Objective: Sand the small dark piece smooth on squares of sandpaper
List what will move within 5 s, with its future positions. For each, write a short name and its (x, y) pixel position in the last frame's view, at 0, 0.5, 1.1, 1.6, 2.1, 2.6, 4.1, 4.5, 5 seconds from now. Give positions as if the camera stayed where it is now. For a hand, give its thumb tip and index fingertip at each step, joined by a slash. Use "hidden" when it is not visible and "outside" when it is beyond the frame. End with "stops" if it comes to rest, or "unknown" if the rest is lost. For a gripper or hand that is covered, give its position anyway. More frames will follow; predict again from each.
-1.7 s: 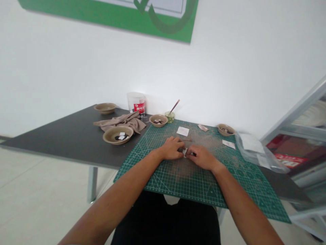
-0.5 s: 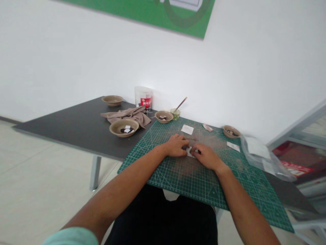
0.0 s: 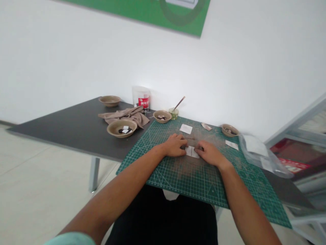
small dark piece: (196, 148) (191, 154) (195, 149) (191, 153) (197, 146) (194, 149) (193, 155) (189, 151) (196, 150)

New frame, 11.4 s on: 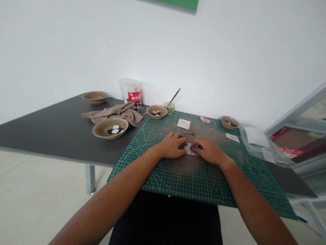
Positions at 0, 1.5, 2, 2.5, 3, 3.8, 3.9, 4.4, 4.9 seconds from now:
small dark piece: (192, 147) (192, 151) (190, 148) (194, 146) (191, 151) (193, 139) (194, 139) (190, 134) (186, 130)
left hand: (186, 153)/(186, 147) (186, 154)/(187, 146) (186, 153)/(187, 146) (186, 153)/(187, 146) (185, 153)/(187, 146) (190, 146)/(192, 139) (194, 144)/(195, 138) (196, 137)/(194, 144) (185, 125)/(183, 129)
right hand: (193, 150)/(192, 150) (192, 151)/(192, 152) (192, 149)/(192, 150) (193, 148)/(193, 149) (192, 152)/(191, 153) (194, 141)/(194, 142) (195, 139)/(196, 141) (197, 139)/(197, 142) (189, 125)/(190, 129)

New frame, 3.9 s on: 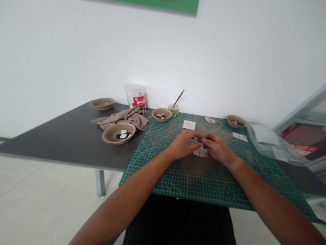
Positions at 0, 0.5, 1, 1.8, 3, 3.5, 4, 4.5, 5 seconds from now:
small dark piece: (200, 140) (196, 135) (192, 131) hidden hidden (178, 124) stops
pair of wooden chopsticks: (179, 98) (179, 98) (179, 98) (177, 97) (205, 91) (208, 113) (209, 115) stops
left hand: (201, 145)/(202, 139) (203, 138)/(202, 145) (190, 126)/(189, 130) (185, 130)/(185, 128) (175, 119)/(175, 117) (178, 127)/(181, 121) (178, 129)/(182, 124) (181, 130)/(182, 123) (182, 130)/(182, 124)
right hand: (202, 140)/(203, 141) (204, 140)/(204, 142) (194, 126)/(195, 130) (180, 90)/(181, 96) (223, 83)/(216, 90) (230, 106)/(222, 111) (233, 106)/(225, 113) stops

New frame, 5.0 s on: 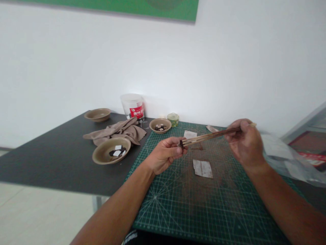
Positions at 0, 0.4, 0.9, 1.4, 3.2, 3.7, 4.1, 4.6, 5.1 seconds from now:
small dark piece: (181, 144) (186, 142) (186, 141) (181, 136) hidden (189, 149) (189, 151) (192, 152) (194, 153)
pair of wooden chopsticks: (218, 134) (200, 106) (178, 106) (176, 109) stops
brown cloth: (113, 130) (113, 130) (113, 130) (113, 130) hidden (206, 178) (205, 182) stops
left hand: (183, 152)/(183, 142) (187, 146)/(188, 141) (188, 144)/(188, 141) (181, 141)/(183, 135) (188, 152)/(189, 146) (191, 157)/(189, 151) (192, 161)/(190, 155) (193, 161)/(192, 154) (193, 155)/(195, 151)
right hand: (242, 122)/(235, 129) (212, 98)/(207, 104) (179, 98)/(180, 104) (188, 114)/(181, 115) unknown

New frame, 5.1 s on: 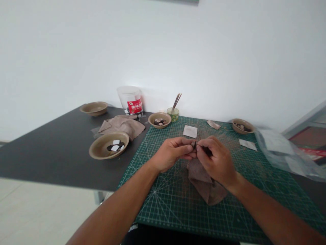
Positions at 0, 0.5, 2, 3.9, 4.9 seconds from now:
small dark piece: (194, 148) (194, 148) (195, 179) hidden hidden
brown cloth: (205, 179) (205, 179) (185, 101) (135, 131) (135, 131)
left hand: (194, 150)/(196, 146) (194, 149)/(194, 147) (192, 180)/(199, 178) (113, 90)/(111, 89) (201, 152)/(205, 146)
right hand: (199, 147)/(198, 149) (199, 152)/(196, 151) (184, 34)/(185, 41) (194, 166)/(190, 156) (206, 147)/(203, 147)

